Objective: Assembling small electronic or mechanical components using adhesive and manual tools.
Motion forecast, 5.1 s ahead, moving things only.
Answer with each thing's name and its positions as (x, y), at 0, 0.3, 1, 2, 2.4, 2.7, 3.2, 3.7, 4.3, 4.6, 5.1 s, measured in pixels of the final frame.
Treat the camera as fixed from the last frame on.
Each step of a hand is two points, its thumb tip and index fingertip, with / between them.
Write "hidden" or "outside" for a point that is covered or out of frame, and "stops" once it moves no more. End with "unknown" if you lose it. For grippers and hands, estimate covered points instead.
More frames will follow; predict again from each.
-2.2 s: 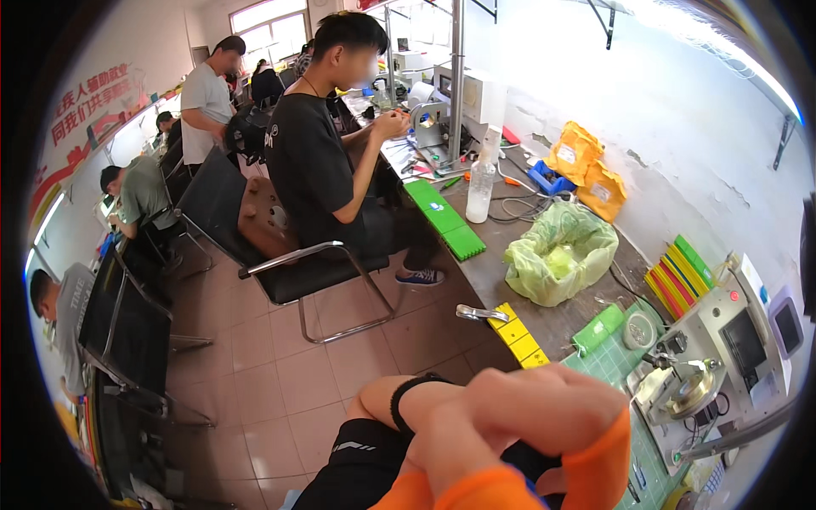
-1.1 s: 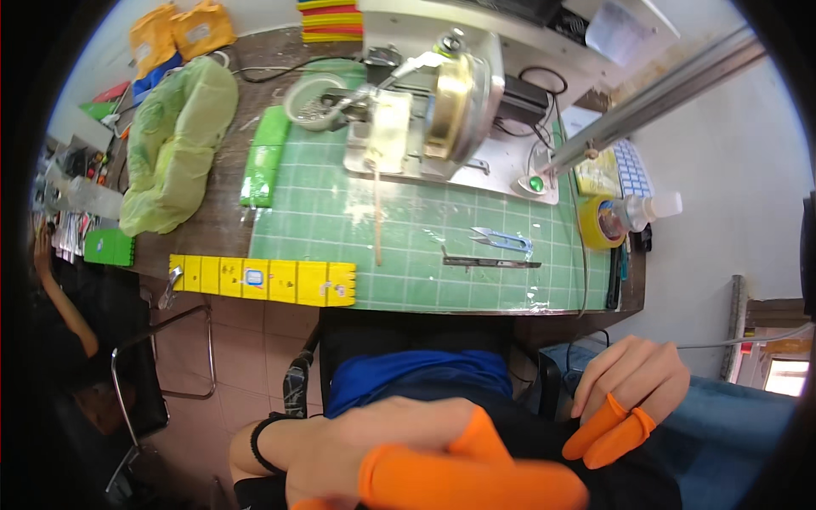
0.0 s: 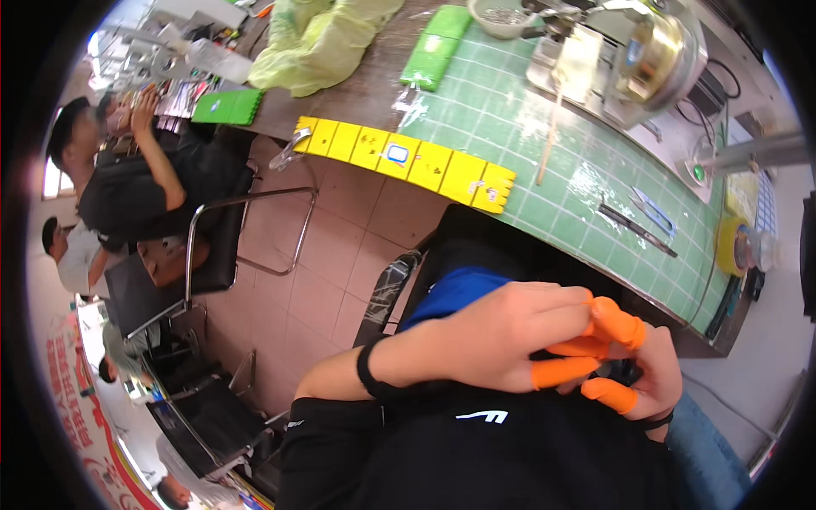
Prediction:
left hand: (574, 361)/(591, 332) (405, 274)/(389, 245) (431, 246)/(414, 227) unknown
right hand: (579, 396)/(581, 318) (586, 353)/(582, 342) (584, 374)/(606, 358) (625, 313)/(636, 302) (562, 287)/(575, 271) (660, 251)/(670, 237) unknown

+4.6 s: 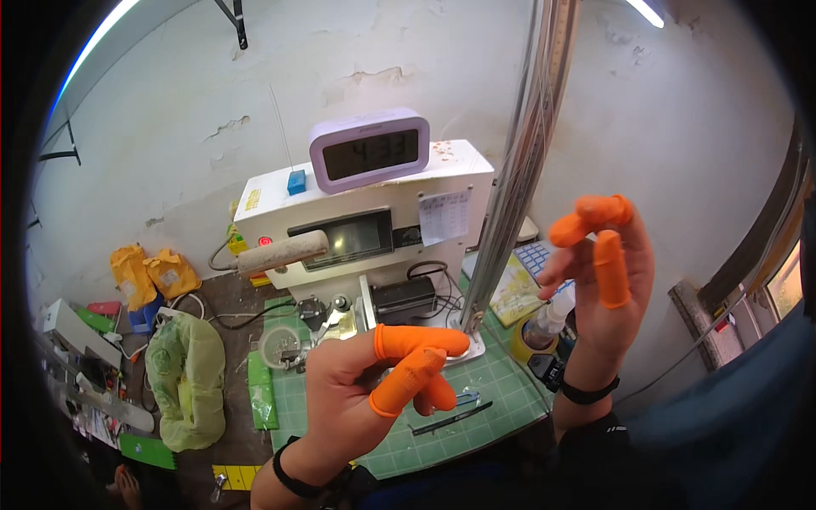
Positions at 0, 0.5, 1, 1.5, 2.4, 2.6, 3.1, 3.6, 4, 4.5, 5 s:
left hand: (435, 352)/(450, 338) (440, 370)/(452, 358) (403, 430)/(393, 410) outside outside outside (240, 472)/(259, 441) (280, 393)/(277, 373) (339, 358)/(337, 343) (273, 387)/(271, 370) (281, 380)/(282, 368)
right hand: (594, 240)/(576, 202) (537, 428)/(539, 404) (450, 427)/(436, 377) (483, 387)/(489, 376) (476, 377)/(478, 372) (470, 378)/(470, 372) (432, 339)/(432, 331) (397, 349)/(386, 342) (379, 349)/(369, 313) (421, 339)/(429, 333) (420, 340)/(419, 335)

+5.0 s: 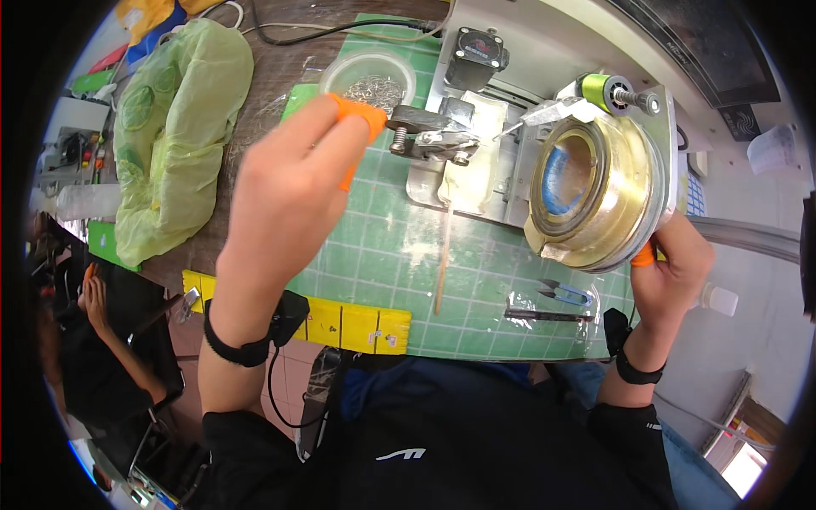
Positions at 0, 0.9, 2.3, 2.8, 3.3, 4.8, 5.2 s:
left hand: (355, 154)/(373, 132) (336, 128)/(356, 95) outside outside/(431, 496) (432, 185)/(415, 161) (666, 52)/(649, 70) (503, 96)/(539, 82)
right hand: (627, 221)/(637, 218) (687, 262)/(697, 264) (462, 424)/(478, 403) (447, 378)/(458, 353) (442, 356)/(457, 341) (494, 137)/(483, 129) (500, 119)/(492, 102)

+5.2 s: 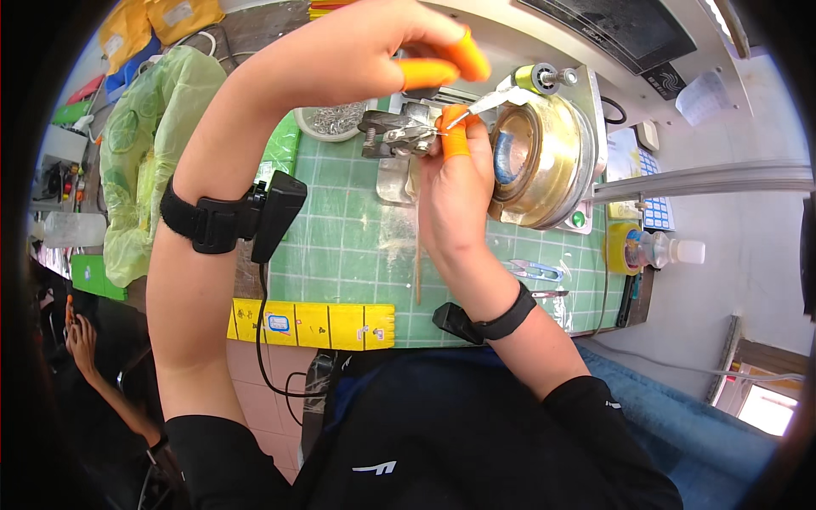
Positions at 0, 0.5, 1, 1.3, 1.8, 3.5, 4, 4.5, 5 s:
thin wooden stick: (418, 252) (418, 252) (418, 252) (418, 252) (418, 252) (476, 241) (416, 240) stops
left hand: (449, 92)/(478, 77) (413, 174)/(419, 159) (419, 199)/(397, 184) (453, 115)/(451, 107) (411, 302)/(411, 290) (400, 266)/(409, 257) (396, 258)/(406, 248) (368, 258)/(381, 241) (330, 115)/(344, 95)
right hand: (450, 116)/(442, 103) (459, 150)/(446, 142) (448, 127)/(447, 123) (444, 107)/(445, 104) (445, 278)/(445, 265) (477, 290)/(482, 243) (494, 322)/(496, 253) (591, 255)/(600, 223) (600, 256)/(588, 247)

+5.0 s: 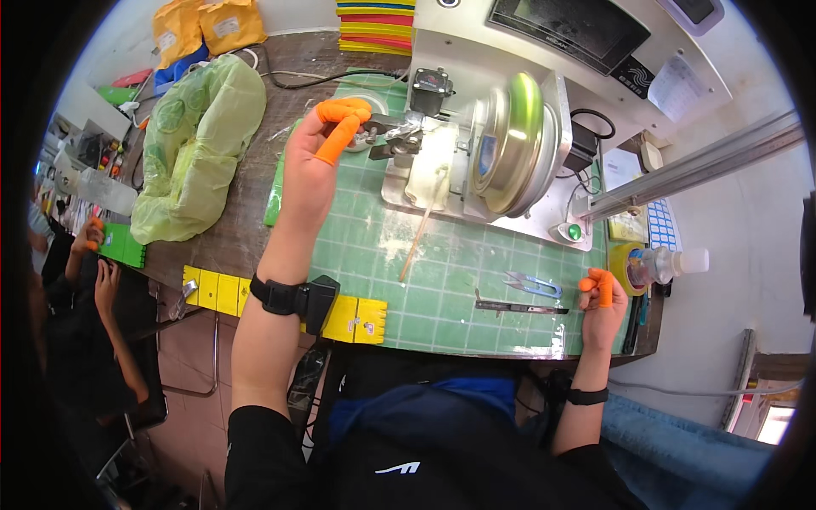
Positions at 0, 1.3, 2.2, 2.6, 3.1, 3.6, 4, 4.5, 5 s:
left hand: (348, 124)/(361, 109) (340, 131)/(347, 116) (324, 122)/(331, 103) (331, 126)/(338, 108) (343, 126)/(351, 106) (345, 122)/(353, 103) (355, 123)/(361, 107) stops
right hand: (603, 279)/(591, 270) (600, 272)/(590, 252) (608, 275)/(593, 275) (601, 274)/(586, 289) (601, 274)/(583, 294) (598, 271)/(578, 292) (599, 277)/(580, 294) stops

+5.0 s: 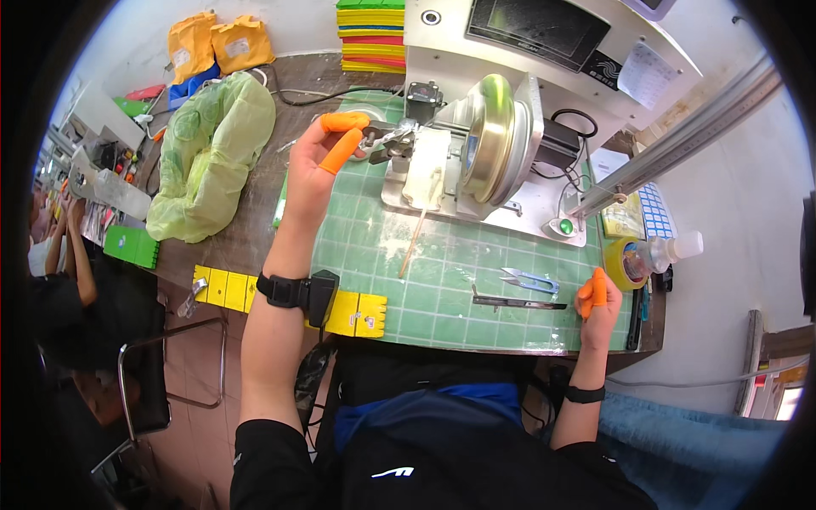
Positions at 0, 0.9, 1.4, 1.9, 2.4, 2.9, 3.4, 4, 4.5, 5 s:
blue thread snips: (529, 282) (529, 282) (531, 281) (535, 285) (491, 325) (431, 200) (432, 177) (430, 172) (466, 246) (485, 279)
left hand: (354, 135)/(361, 120) (356, 140)/(364, 120) (357, 143)/(365, 123) (377, 146)/(383, 125) (409, 137)/(409, 132) (408, 139)/(411, 129) (402, 140)/(405, 129) (400, 142)/(405, 131) (382, 122)/(383, 111) (280, 163)/(283, 157)
right hand: (599, 273)/(584, 293) (614, 276)/(594, 288) (542, 293)/(544, 275) (539, 296)/(543, 283) (500, 339)/(491, 334) (461, 202)/(393, 223) (463, 171)/(430, 185) (458, 169)/(421, 175) (501, 244)/(443, 255) (507, 269)/(467, 294)

